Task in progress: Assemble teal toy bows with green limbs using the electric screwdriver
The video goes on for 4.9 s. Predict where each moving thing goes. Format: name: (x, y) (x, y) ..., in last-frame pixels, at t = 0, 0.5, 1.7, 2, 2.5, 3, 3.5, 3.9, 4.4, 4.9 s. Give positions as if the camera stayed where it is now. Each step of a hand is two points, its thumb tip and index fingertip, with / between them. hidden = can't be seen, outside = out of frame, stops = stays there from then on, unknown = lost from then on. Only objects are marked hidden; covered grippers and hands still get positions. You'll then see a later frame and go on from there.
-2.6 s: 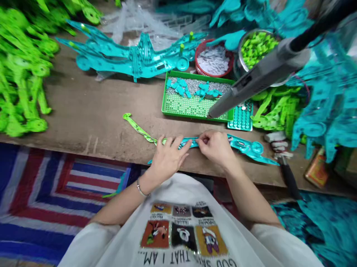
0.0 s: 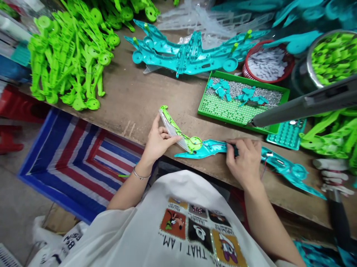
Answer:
right hand: (228, 144)/(226, 144) (228, 144)/(226, 144) (227, 144)/(226, 143) (227, 144)/(226, 143) (227, 146)/(222, 140) (191, 144)/(188, 137) stops

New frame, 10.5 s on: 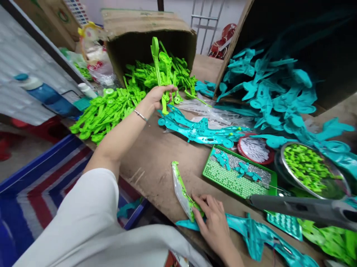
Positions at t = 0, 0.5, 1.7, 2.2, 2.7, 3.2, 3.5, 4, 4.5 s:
green limb cover half: hidden hidden hidden hidden (138, 92) (152, 177) (180, 209) (194, 186) (179, 177)
bunch of green limb pieces: (162, 78) (137, 133) (126, 134) (123, 133) stops
left hand: (171, 90)/(172, 91) (134, 135)/(136, 134) (135, 145)/(143, 136) (148, 77)/(146, 77) (141, 83)/(139, 80) (142, 156)/(139, 146) (169, 189)/(167, 178) (171, 164)/(173, 157) (169, 160)/(174, 155)

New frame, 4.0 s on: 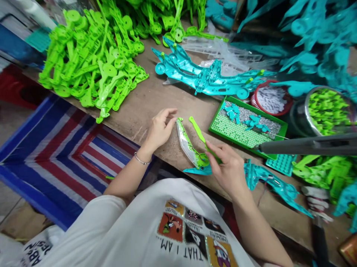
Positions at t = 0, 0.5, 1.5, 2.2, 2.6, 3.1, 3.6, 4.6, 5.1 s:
clear plastic blade: (186, 147) (186, 147) (181, 142) (185, 148) (186, 149) (187, 144) (190, 141) (202, 141) (204, 139)
green limb cover half: (202, 138) (185, 132) (185, 135) (188, 143) (189, 145) (188, 143) (190, 141) (194, 138) (196, 137)
grey electric screwdriver: (311, 145) (311, 145) (311, 145) (311, 145) (311, 145) (311, 145) (311, 145) (311, 145) (328, 139)
left hand: (175, 119)/(178, 111) (173, 116)/(177, 110) (180, 121)/(182, 118) (183, 119)/(180, 120) (183, 119)/(179, 118) (202, 155)/(194, 150) (205, 153)/(195, 150) (213, 164)/(202, 147) (205, 154)/(192, 144)
right hand: (209, 152)/(205, 142) (193, 149)/(188, 139) (185, 142)/(185, 134) (179, 138)/(179, 129) (176, 135)/(180, 136) (179, 137)/(180, 137) unknown

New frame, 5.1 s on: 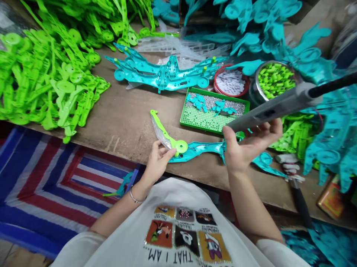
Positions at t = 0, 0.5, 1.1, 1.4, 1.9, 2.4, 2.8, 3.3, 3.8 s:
grey electric screwdriver: (273, 108) (253, 103) (254, 103) (254, 103) (278, 101) (237, 106) (253, 100) hidden hidden
left hand: (177, 148)/(167, 142) (178, 151)/(162, 140) (179, 151)/(163, 140) (177, 154)/(161, 139) (177, 161)/(176, 145) (181, 159)/(177, 143) (183, 160)/(178, 144) (181, 160)/(177, 145) (179, 158)/(178, 146)
right hand: (225, 127)/(271, 113) (221, 121)/(238, 105) (189, 146)/(187, 147) (222, 145)/(251, 141) (221, 108)/(229, 104) (200, 102)/(207, 100) (200, 101)/(207, 98) unknown

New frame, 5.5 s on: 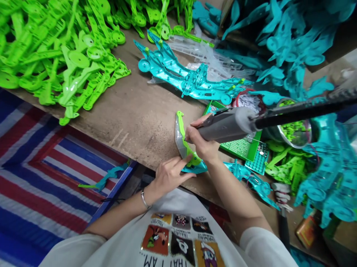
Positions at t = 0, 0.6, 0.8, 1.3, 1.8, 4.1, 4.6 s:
teal toy bow body: (235, 170) (236, 169) (236, 168) (235, 170) (229, 171) (212, 166) (212, 166)
clear plastic blade: (178, 139) (180, 140) (180, 140) (181, 139) (180, 140) (165, 135) (165, 135)
green limb cover half: (184, 139) (185, 139) (185, 138) (185, 138) (185, 140) (170, 129) (170, 130)
grey electric screwdriver: (226, 125) (271, 120) (259, 120) (293, 112) (212, 82) (319, 155) (319, 155)
left hand: (196, 175)/(191, 158) (197, 175)/(192, 157) (197, 175)/(192, 157) (196, 175)/(192, 157) (195, 174)/(192, 156) (182, 163)/(190, 152) (182, 164)/(191, 151)
right hand: (187, 125)/(189, 125) (229, 113)/(231, 115) (223, 112)/(226, 114) (232, 103)/(235, 101) (184, 85)/(191, 88) unknown

